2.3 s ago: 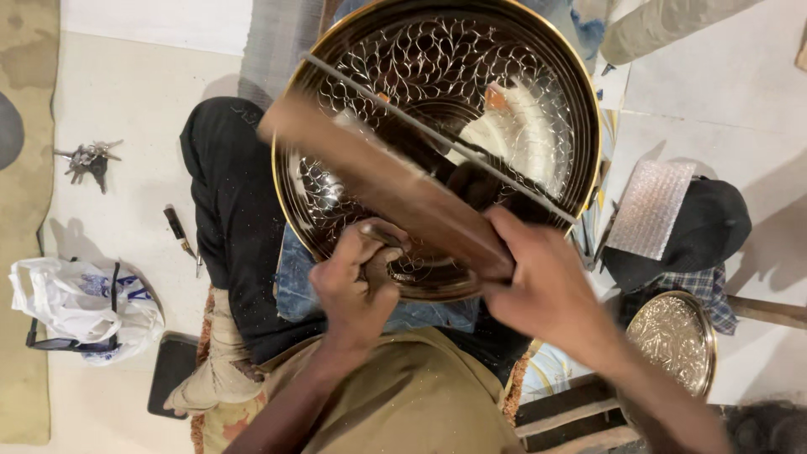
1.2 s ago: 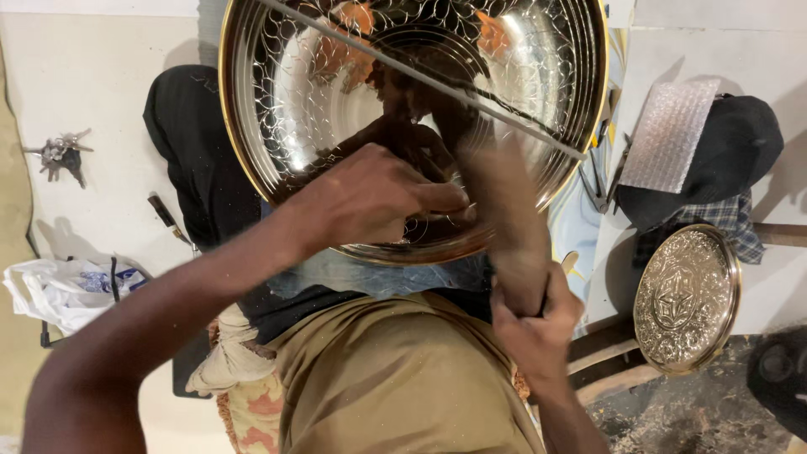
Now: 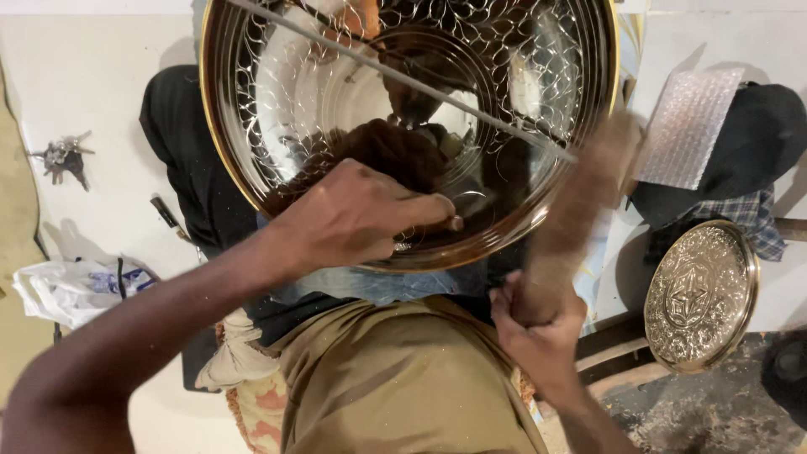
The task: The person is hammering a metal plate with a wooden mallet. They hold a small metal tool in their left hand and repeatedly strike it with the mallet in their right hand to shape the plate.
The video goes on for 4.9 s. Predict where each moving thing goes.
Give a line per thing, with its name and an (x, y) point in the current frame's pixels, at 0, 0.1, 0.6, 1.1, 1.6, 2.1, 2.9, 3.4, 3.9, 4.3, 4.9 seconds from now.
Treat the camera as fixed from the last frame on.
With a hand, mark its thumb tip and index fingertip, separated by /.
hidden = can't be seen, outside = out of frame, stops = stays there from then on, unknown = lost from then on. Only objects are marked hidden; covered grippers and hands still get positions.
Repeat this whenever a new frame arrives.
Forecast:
wooden mallet stick: (574, 217) (468, 198) (380, 117) (424, 122) (427, 136) (470, 212) (620, 203) (521, 221) (501, 214) (491, 208) (440, 154)
small metal chisel: (444, 224) (436, 222) (395, 212) (403, 210) (420, 208) (414, 202) (402, 190) (459, 214) (449, 227) (445, 224) (406, 191)
left hand: (406, 194)/(451, 202) (381, 207)/(437, 198) (374, 238)/(386, 194) (379, 230)/(404, 190) (390, 234)/(424, 199) (392, 227)/(441, 209) (397, 190)/(425, 158) (418, 198)/(480, 207) (414, 212)/(472, 227) (405, 206)/(459, 218) (384, 213)/(417, 169)
right hand: (508, 284)/(529, 264) (514, 300)/(522, 266) (507, 251)/(522, 219) (493, 246)/(502, 213) (513, 257)/(519, 212) (500, 303)/(524, 258) (477, 279)/(510, 247) (460, 292)/(488, 280) (464, 289)/(491, 273) (466, 292)/(491, 273) (507, 268)/(517, 223)

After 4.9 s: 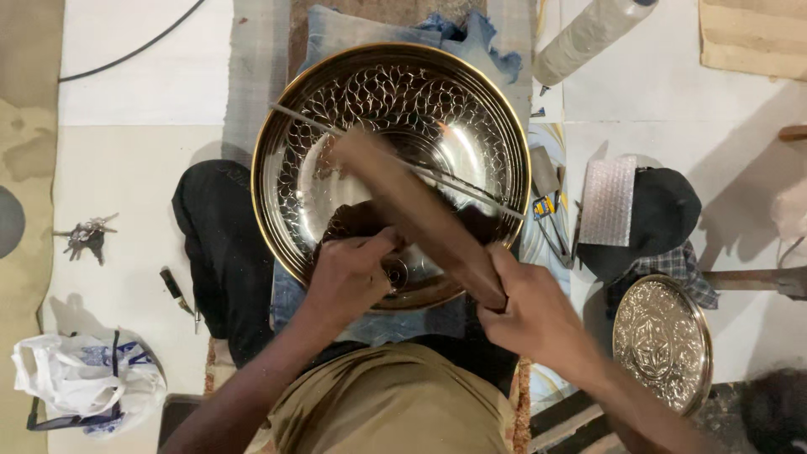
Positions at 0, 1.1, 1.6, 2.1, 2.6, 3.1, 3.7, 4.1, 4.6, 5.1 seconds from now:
wooden mallet stick: (420, 218) (409, 196) (465, 241) (434, 236) (433, 216) (368, 228) (442, 223) (426, 259) (449, 281) (399, 213)
small metal chisel: (395, 248) (397, 247) (413, 253) (404, 261) (400, 253) (369, 263) (403, 257) (395, 274) (381, 262) (366, 250)
left hand: (377, 267)/(403, 230) (375, 273)/(390, 238) (369, 256)/(416, 250) (369, 254)/(419, 256) (370, 262)/(396, 247) (361, 269)/(363, 239) (370, 271)/(407, 242) (382, 262)/(420, 264) (405, 261)/(416, 251) (353, 259)/(361, 235)
right hand: (480, 306)/(483, 268) (483, 285)/(488, 250) (460, 322)/(479, 295) (457, 324)/(470, 287) (469, 307)/(485, 261) (478, 293)/(468, 255) (445, 319)/(459, 290) (448, 337)/(463, 309) (438, 348)/(459, 331) (434, 305)/(445, 267)

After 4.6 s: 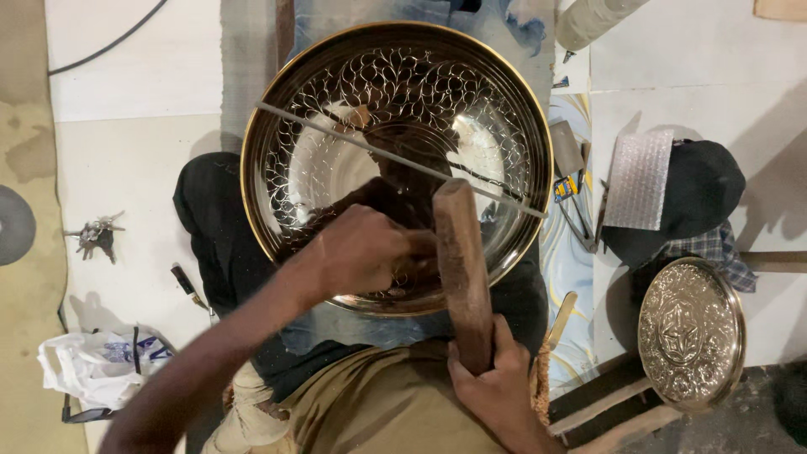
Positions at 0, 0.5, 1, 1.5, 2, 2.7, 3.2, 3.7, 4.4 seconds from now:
wooden mallet stick: (464, 276) (408, 211) (363, 245) (366, 228) (411, 210) (524, 284) (469, 243) (424, 240) (353, 208)
small metal chisel: (391, 264) (374, 252) (384, 255) (394, 257) (402, 260) (429, 292) (396, 248) (387, 253) (374, 260)
left hand: (416, 262)/(428, 251) (360, 262)/(368, 238) (362, 276)/(366, 251) (370, 274)/(385, 244) (372, 278)/(404, 247) (400, 278)/(438, 278) (369, 272)/(400, 233) (370, 271)/(407, 248) (366, 283)/(371, 252)
right hand: (453, 347)/(475, 329) (449, 311)/(459, 269) (474, 312)/(453, 232) (469, 300)/(460, 248) (476, 299)/(485, 267) (465, 334)/(491, 318) (449, 337)/(472, 319) (488, 326)/(491, 285) (479, 294)/(467, 240)

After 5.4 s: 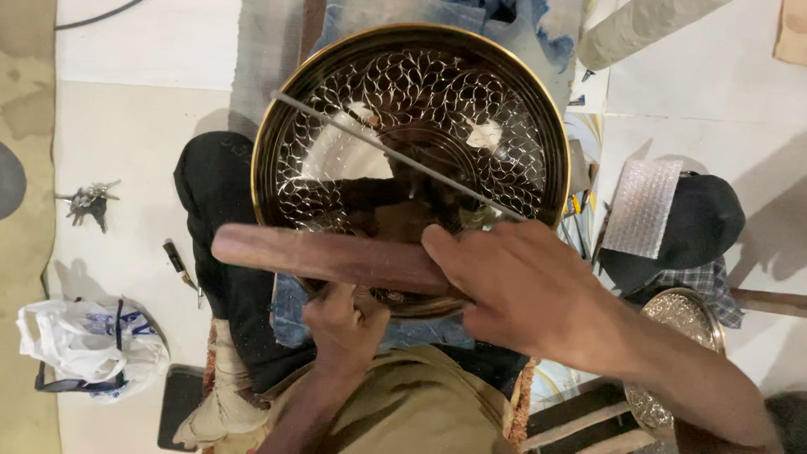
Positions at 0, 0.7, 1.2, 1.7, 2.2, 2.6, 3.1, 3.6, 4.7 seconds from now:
wooden mallet stick: (340, 260) (366, 241) (532, 234) (565, 311) (471, 291) (438, 245) (338, 204) (330, 230) (492, 298)
small metal chisel: (361, 296) (384, 287) (414, 279) (423, 296) (415, 262) (372, 265) (372, 266) (370, 276) (423, 291)
left hand: (361, 289)/(364, 256) (374, 296)/(386, 262) (376, 296)/(417, 266) (385, 298)/(421, 289) (387, 255)/(431, 252) (354, 283)/(371, 253) (358, 288)/(368, 260) (367, 292)/(365, 275) (387, 282)/(441, 283)
right hand: (446, 308)/(414, 228) (486, 314)/(469, 275) (474, 326)/(493, 302) (465, 365)/(487, 351) (452, 364)/(474, 350) (452, 328)/(475, 306) (485, 286)/(471, 242) (469, 292)/(467, 242) (455, 355)/(477, 346)

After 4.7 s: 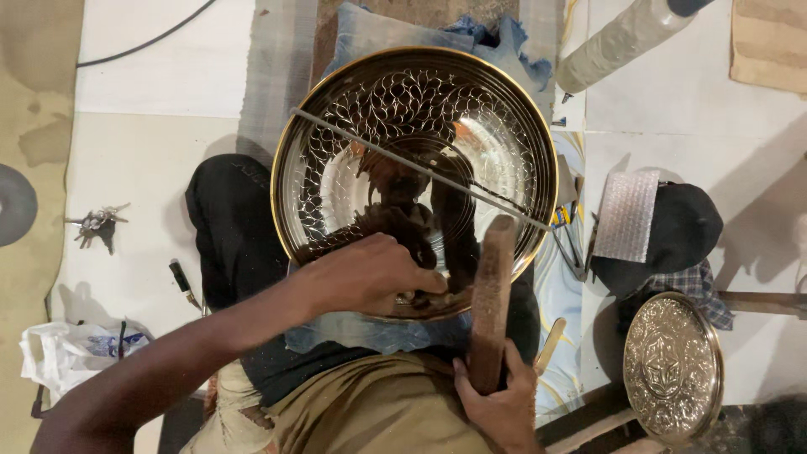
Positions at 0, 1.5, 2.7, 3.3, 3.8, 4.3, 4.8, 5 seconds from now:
wooden mallet stick: (492, 304) (421, 232) (409, 255) (449, 297) (457, 307) (428, 239) (348, 261) (337, 261)
small metal chisel: (426, 295) (384, 273) (392, 291) (411, 298) (417, 282) (373, 279) (375, 286) (376, 289)
left hand: (392, 288)/(443, 287) (373, 293)/(383, 261) (386, 297)/(407, 275) (399, 307)/(424, 299) (392, 279)/(435, 269) (367, 292)/(370, 265) (371, 300)/(367, 265) (371, 300)/(360, 258)
right hand: (459, 362)/(480, 351) (463, 317)/(470, 276) (490, 333)/(480, 288) (468, 373)/(481, 349) (452, 376)/(470, 352) (462, 317)/(474, 287) (461, 290)/(424, 223) (441, 280)/(404, 221)

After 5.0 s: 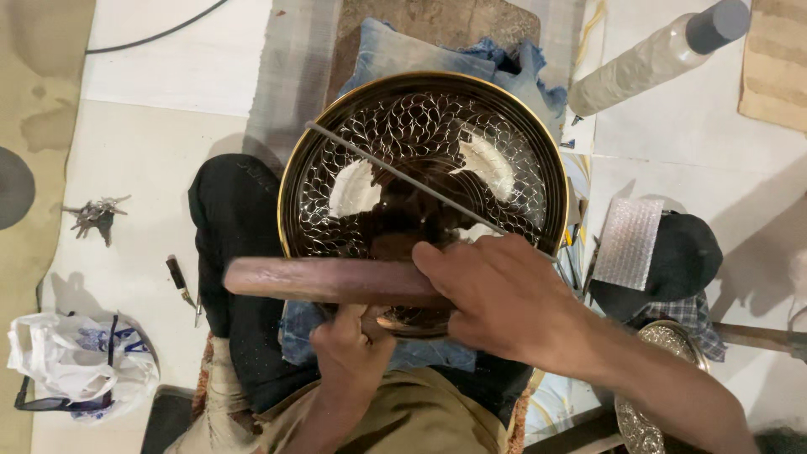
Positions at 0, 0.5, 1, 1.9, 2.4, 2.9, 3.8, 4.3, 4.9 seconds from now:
wooden mallet stick: (343, 281) (361, 276) (512, 276) (599, 293) (583, 297) (539, 304) (479, 333) (516, 369) (494, 315)
small metal chisel: (377, 306) (378, 314) (430, 294) (418, 363) (411, 405) (431, 300) (440, 331) (441, 335) (431, 310)
left hand: (371, 316)/(364, 274) (378, 313)/(371, 292) (393, 309)/(434, 283) (405, 380)/(412, 332) (434, 387)/(431, 375) (411, 305)/(447, 298) (413, 317)/(451, 326) (403, 321)/(443, 327) (406, 320)/(439, 301)
right hand: (446, 307)/(413, 246) (468, 307)/(437, 248) (460, 362)/(479, 342) (505, 340)/(526, 323) (502, 345)/(522, 327) (465, 369)/(481, 356) (456, 388)/(476, 377) (475, 376)/(488, 375) (483, 378)/(490, 357)

